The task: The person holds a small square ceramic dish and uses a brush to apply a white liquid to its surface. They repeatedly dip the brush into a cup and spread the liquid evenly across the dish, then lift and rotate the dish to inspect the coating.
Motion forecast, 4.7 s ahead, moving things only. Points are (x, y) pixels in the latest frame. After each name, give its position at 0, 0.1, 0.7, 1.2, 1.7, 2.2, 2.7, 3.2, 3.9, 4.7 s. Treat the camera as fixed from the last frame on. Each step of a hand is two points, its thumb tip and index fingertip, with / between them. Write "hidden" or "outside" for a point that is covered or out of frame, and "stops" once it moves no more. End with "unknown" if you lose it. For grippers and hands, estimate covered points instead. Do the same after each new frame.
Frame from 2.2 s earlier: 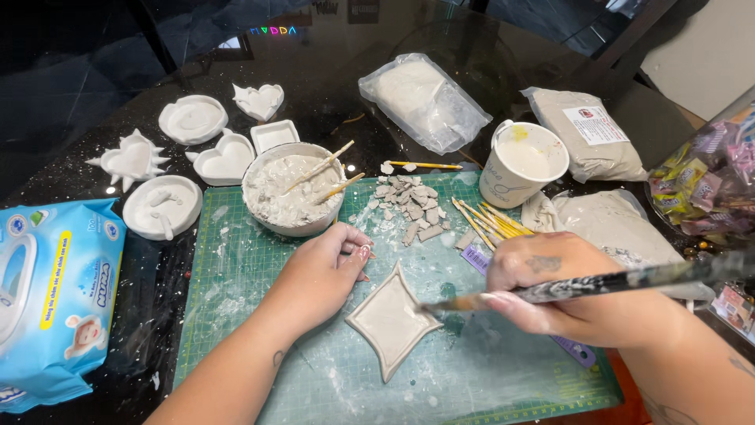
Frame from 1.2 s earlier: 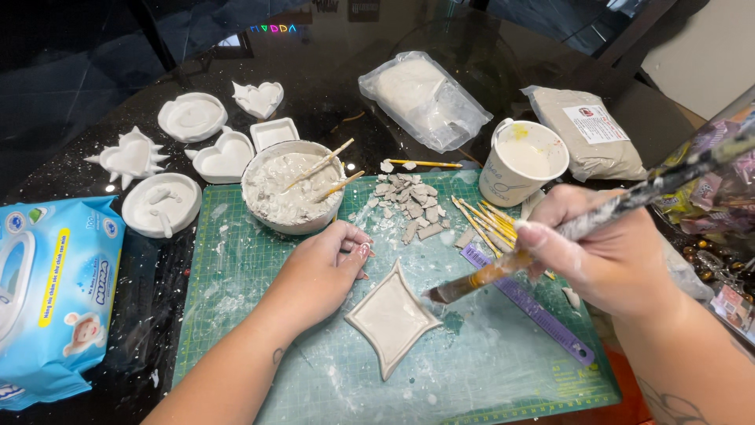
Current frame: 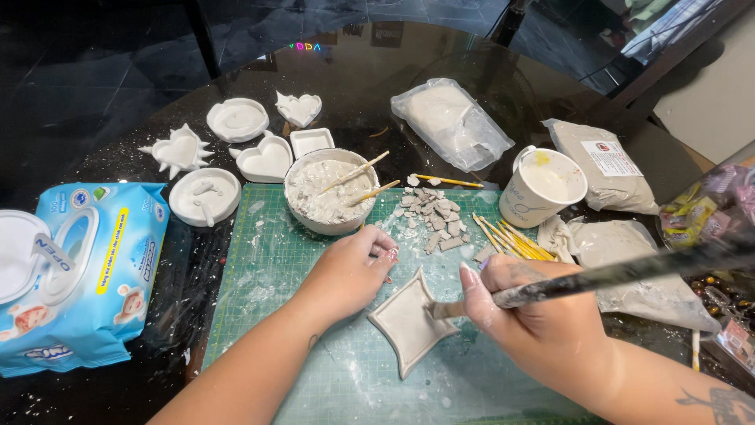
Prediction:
long black paint-speckled brush: (578, 283) (582, 300) (587, 260) (594, 274) (544, 166) (486, 170) (518, 207) (592, 217) (566, 245) (590, 273)
right hand: (463, 282)/(506, 315) (453, 285)/(496, 315) (515, 260)/(496, 257) (513, 298)/(511, 284) (482, 254)/(467, 260) (452, 273)/(447, 281) (454, 279)/(443, 280) (514, 258)/(508, 256) (465, 278)/(461, 282) (512, 298)/(508, 294)

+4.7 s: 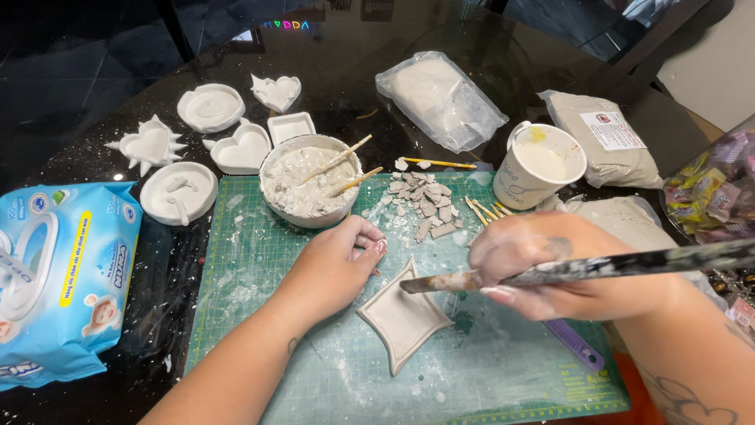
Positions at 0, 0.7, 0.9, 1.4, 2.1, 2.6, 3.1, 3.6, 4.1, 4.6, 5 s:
long black paint-speckled brush: (584, 268) (440, 165) (398, 155) (357, 158) (478, 157) (508, 164) (341, 160) (304, 185) (317, 173) (335, 164) (410, 156)
left hand: (378, 247)/(381, 245) (378, 246)/(381, 245) (378, 246)/(382, 245) (372, 252)/(381, 249) (377, 246)/(382, 246) (377, 245)/(381, 246) (368, 256)/(380, 250) (374, 254)/(387, 251) (360, 255)/(389, 241) (374, 252)/(380, 244) (378, 247)/(381, 245)
right hand: (498, 298)/(495, 292) (432, 260)/(445, 277) (413, 246)/(431, 250) (392, 265)/(414, 263) (460, 203)/(476, 209) (461, 249)/(465, 260) (402, 271)/(399, 270) (380, 265)/(389, 252) (383, 265)/(390, 258) (393, 253)/(400, 246) (412, 238)/(425, 239)

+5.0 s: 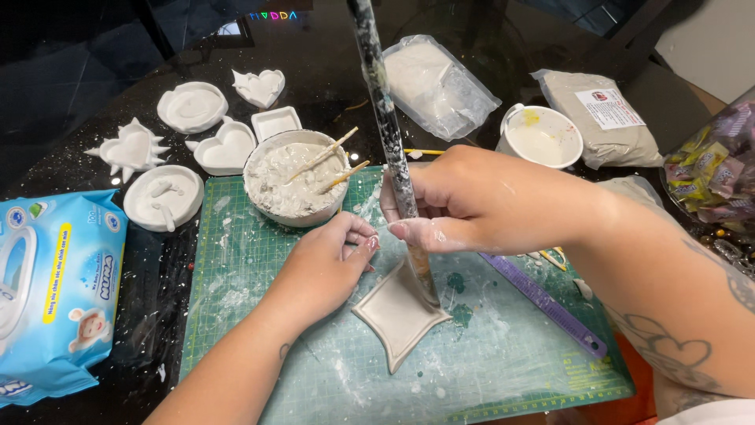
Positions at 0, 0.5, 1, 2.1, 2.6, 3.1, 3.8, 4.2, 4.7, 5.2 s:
long black paint-speckled brush: (393, 148) (341, 151) (548, 145) (446, 167) (585, 136) (572, 151) (573, 147) (590, 146) (597, 159) (568, 245)
right hand: (398, 235)/(413, 235) (375, 257)/(391, 255) (485, 217)/(484, 226) (422, 277)/(429, 275) (530, 150)/(525, 173) (526, 194)/(529, 206) (525, 200)/(529, 212) (537, 197)/(540, 209) (548, 176)/(531, 179) (497, 260)/(483, 249)

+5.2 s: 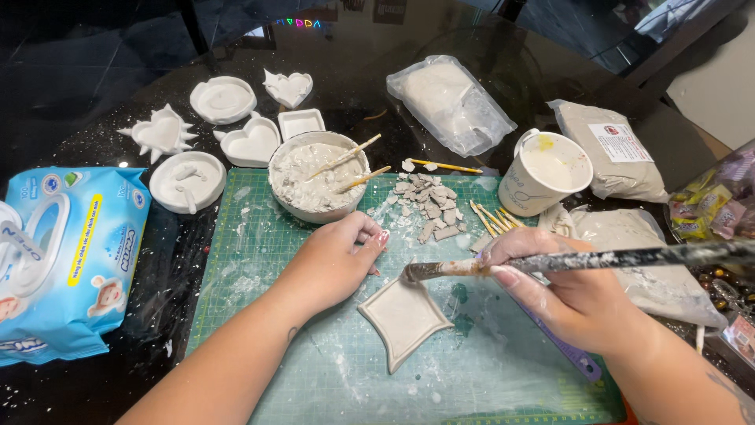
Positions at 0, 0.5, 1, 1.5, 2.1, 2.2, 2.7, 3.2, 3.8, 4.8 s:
long black paint-speckled brush: (578, 261) (545, 261) (545, 295) (556, 292) (645, 242) (656, 229) (720, 143) (693, 139) (668, 170) (668, 170)
left hand: (380, 240)/(381, 244) (376, 234)/(378, 242) (372, 236)/(377, 243) (374, 235)/(378, 244) (375, 236)/(378, 244) (375, 237)/(378, 244) (383, 244)/(384, 249) (384, 247)/(385, 248) (374, 335)/(392, 260) (371, 344)/(397, 278)
right hand: (507, 271)/(494, 259) (484, 278)/(472, 271) (474, 305)/(467, 308) (482, 312)/(478, 312) (621, 241)/(606, 249) (678, 201)/(655, 210) (714, 129)/(681, 141) (598, 150)/(591, 187) (603, 197)/(617, 246) (428, 352)/(460, 319)

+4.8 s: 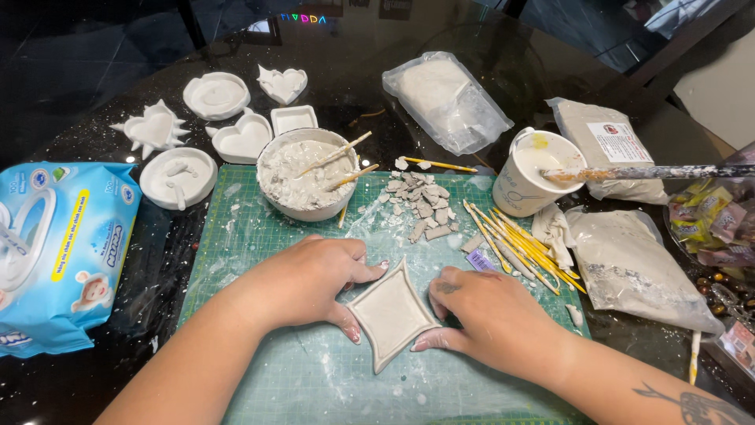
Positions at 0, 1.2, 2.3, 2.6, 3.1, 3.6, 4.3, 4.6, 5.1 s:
diamond-shaped clay dish: (392, 314) (408, 275) (423, 303) (424, 306) (425, 305) (423, 303) (405, 258) (397, 251) (399, 253)
left hand: (357, 342)/(386, 277) (395, 289)/(394, 220) (417, 301)/(415, 216) (419, 308)/(417, 215) (418, 311)/(419, 219) (416, 309)/(416, 214) (405, 261)/(382, 204) (397, 254)/(364, 203) (399, 255)/(362, 199)
right hand: (415, 352)/(449, 319) (438, 292)/(470, 258) (466, 375)/(454, 329) (475, 399)/(456, 351) (532, 417)/(468, 342) (566, 415)/(474, 341) (481, 328)/(477, 207) (469, 344)/(465, 224) (466, 331)/(452, 225)

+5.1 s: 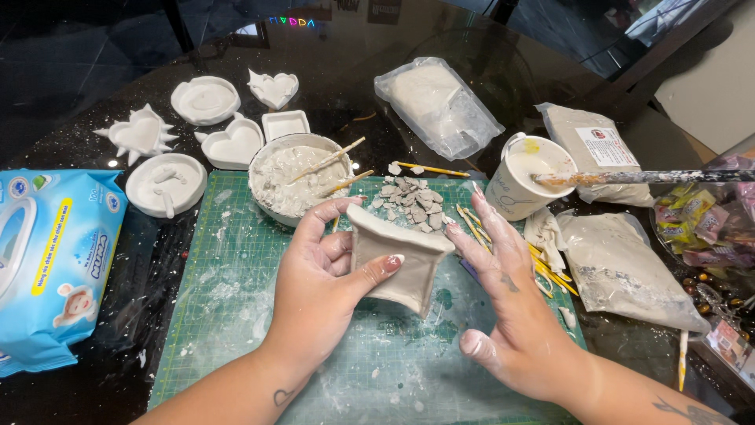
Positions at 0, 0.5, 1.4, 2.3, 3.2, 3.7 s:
diamond-shaped clay dish: (396, 260) (412, 271) (414, 292) (416, 295) (430, 305) (434, 307)
left hand: (397, 262)/(358, 205) (404, 275)/(366, 212) (416, 285)/(393, 227) (420, 294)/(375, 202) (434, 329)/(446, 337) (411, 308)/(434, 310)
right hand: (468, 339)/(450, 231) (508, 331)/(485, 214) (597, 267)/(466, 239) (585, 195)/(466, 212) (620, 200)/(492, 215) (628, 206)/(488, 216)

